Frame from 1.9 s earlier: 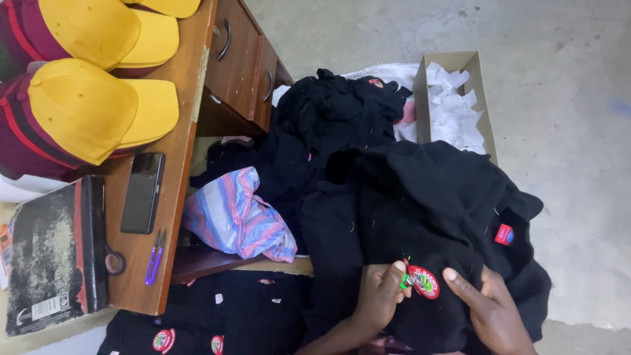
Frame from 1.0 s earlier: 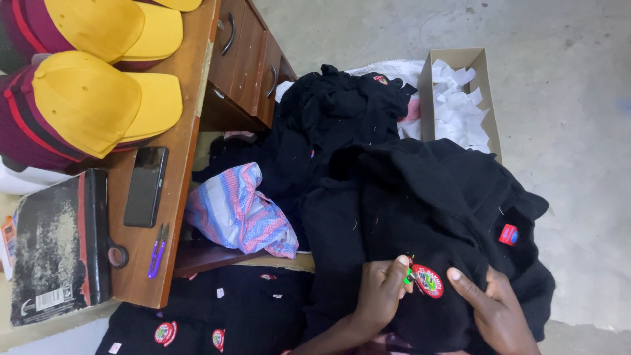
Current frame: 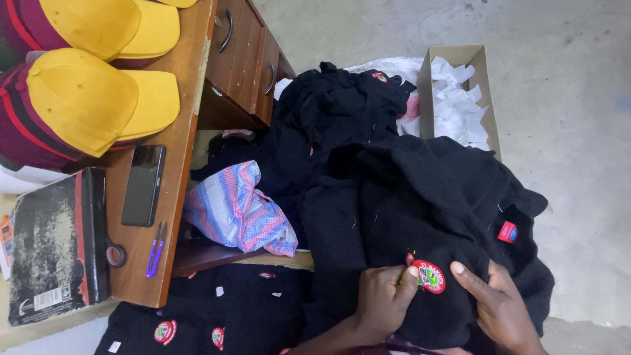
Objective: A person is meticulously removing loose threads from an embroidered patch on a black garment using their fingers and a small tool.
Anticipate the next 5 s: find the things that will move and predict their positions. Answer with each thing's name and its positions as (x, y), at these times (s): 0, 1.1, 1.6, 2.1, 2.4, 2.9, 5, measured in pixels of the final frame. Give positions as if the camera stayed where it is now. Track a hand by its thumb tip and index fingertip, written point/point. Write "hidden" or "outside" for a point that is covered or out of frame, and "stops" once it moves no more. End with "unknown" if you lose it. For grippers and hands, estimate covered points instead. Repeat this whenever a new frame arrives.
black sweater with red patch: (436, 243) (436, 243) (437, 243) (438, 244) (438, 243) (437, 242) (403, 218)
left hand: (413, 268)/(400, 293) (422, 278)/(411, 296) (420, 267)/(406, 289) (410, 254)/(399, 280) (409, 255)/(395, 283) (400, 250)/(385, 278) (158, 258)/(142, 256)
right hand: (451, 265)/(436, 253) (448, 266)/(431, 252) (447, 267)/(432, 270) (449, 267)/(430, 256) (453, 268)/(437, 254) (457, 265)/(443, 257) (462, 258)/(454, 230)

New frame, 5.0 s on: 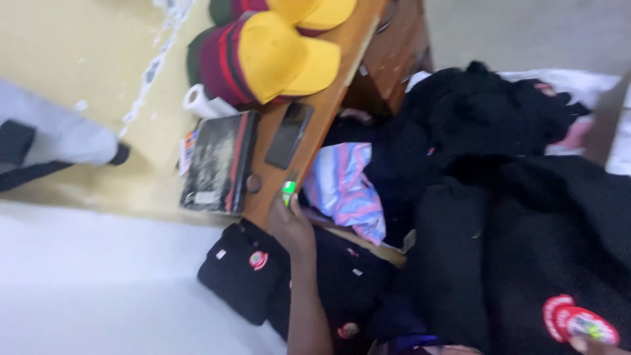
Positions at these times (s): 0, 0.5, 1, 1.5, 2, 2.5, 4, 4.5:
green lighter: (288, 192) (282, 181) (279, 198) stops
purple thread snips: (291, 189) (291, 189) (291, 189) (293, 179) (293, 180) (534, 320) (541, 318) (547, 313)
black sweater with red patch: (532, 256) (543, 264) (558, 274) (578, 289) (583, 290) (582, 285) stops
left hand: (296, 196)/(285, 191) (280, 190)/(277, 179) (274, 210)/(283, 199) (279, 186)/(284, 173) (290, 183)/(290, 178) (555, 335)/(570, 304) (550, 328)/(557, 300) (544, 318)/(554, 301)

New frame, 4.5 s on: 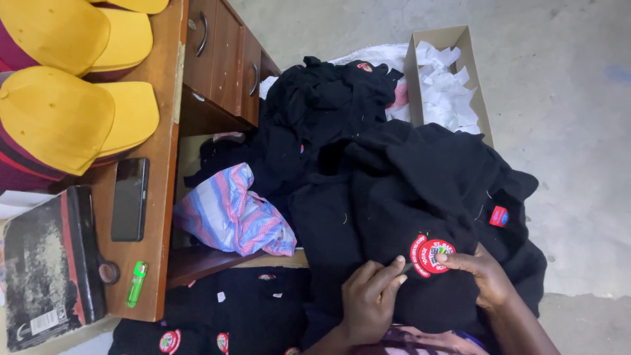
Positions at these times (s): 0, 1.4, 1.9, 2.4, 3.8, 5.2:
purple thread snips: (402, 270) (412, 242) (417, 238) (415, 237) (411, 251) (248, 195)
black sweater with red patch: (422, 228) (433, 224) (432, 224) (433, 224) (432, 227) (406, 196)
left hand: (402, 275)/(403, 258) (415, 260)/(434, 252) (419, 258)/(428, 256) (418, 254)/(426, 256) (419, 262)/(428, 254) (264, 187)/(269, 187)
right hand: (438, 257)/(427, 239) (445, 252)/(431, 242) (442, 255)/(429, 241) (442, 253)/(428, 241) (444, 252)/(426, 234) (424, 215)/(434, 181)

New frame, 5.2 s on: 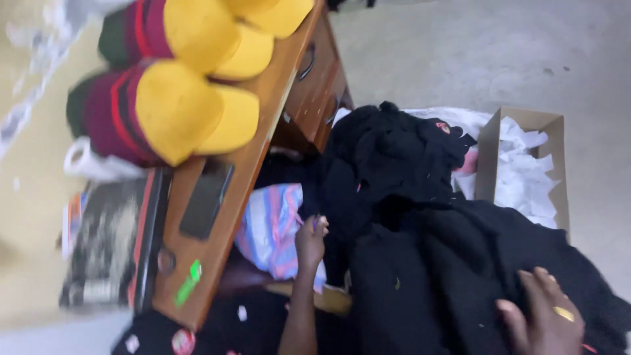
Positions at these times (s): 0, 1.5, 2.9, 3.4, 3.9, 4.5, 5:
purple thread snips: (315, 225) (284, 314) (288, 255) (259, 263) (385, 211) (396, 333) (464, 354)
black sweater with red patch: (473, 281) (612, 332) stops
black sweater with red patch: hidden (521, 192) (423, 247) (377, 249) (458, 307) (432, 311) (465, 312)
left hand: (325, 217)/(328, 218) (312, 250)/(300, 222) (315, 270)/(321, 238) (296, 288)/(290, 273) (405, 216)/(388, 191) (427, 330)/(424, 301) outside/(513, 350)
right hand: (492, 311)/(513, 278) (586, 184)/(608, 130) (492, 276)/(500, 256) (480, 229)/(480, 215) (559, 333)/(539, 337) outside outside

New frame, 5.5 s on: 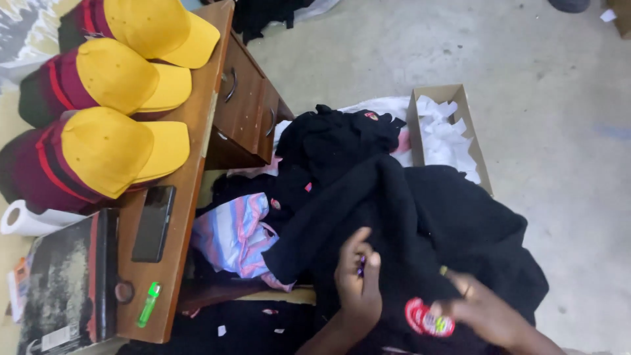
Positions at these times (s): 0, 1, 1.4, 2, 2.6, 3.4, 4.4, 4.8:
purple thread snips: (361, 264) (395, 277) (402, 280) (397, 274) (411, 294) (411, 293) (406, 286) (404, 287)
black sweater with red patch: (385, 247) (374, 241) stops
left hand: (376, 259)/(372, 235) (402, 284)/(401, 259) (401, 283)/(406, 265) (403, 278)/(408, 260) (415, 301)/(408, 273) (415, 299)/(405, 272) (409, 294)/(402, 270) (407, 293)/(402, 270)
right hand: (430, 308)/(430, 292) (427, 261)/(423, 256) (426, 263)/(422, 262) (425, 268)/(421, 260) (434, 261)/(425, 260) (428, 260)/(432, 264) stops

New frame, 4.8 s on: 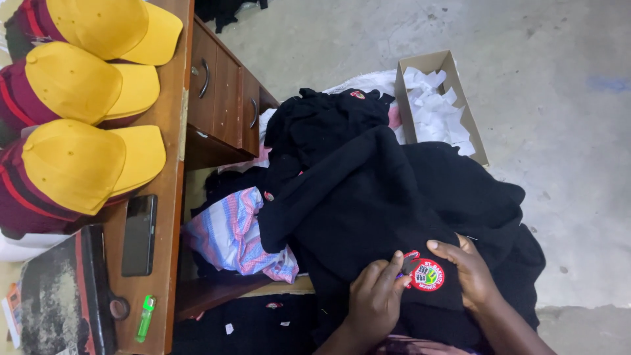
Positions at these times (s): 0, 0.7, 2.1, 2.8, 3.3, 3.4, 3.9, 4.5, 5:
purple thread snips: (403, 272) (404, 271) (388, 253) (401, 254) (403, 281) (405, 278) (424, 281) stops
left hand: (406, 278)/(399, 255) (408, 278)/(399, 256) (395, 258)/(404, 246) (402, 256)/(417, 247) (412, 284)/(408, 266) (416, 283)/(412, 264) (422, 286)/(422, 273) (419, 284)/(418, 269) (418, 285)/(418, 269)

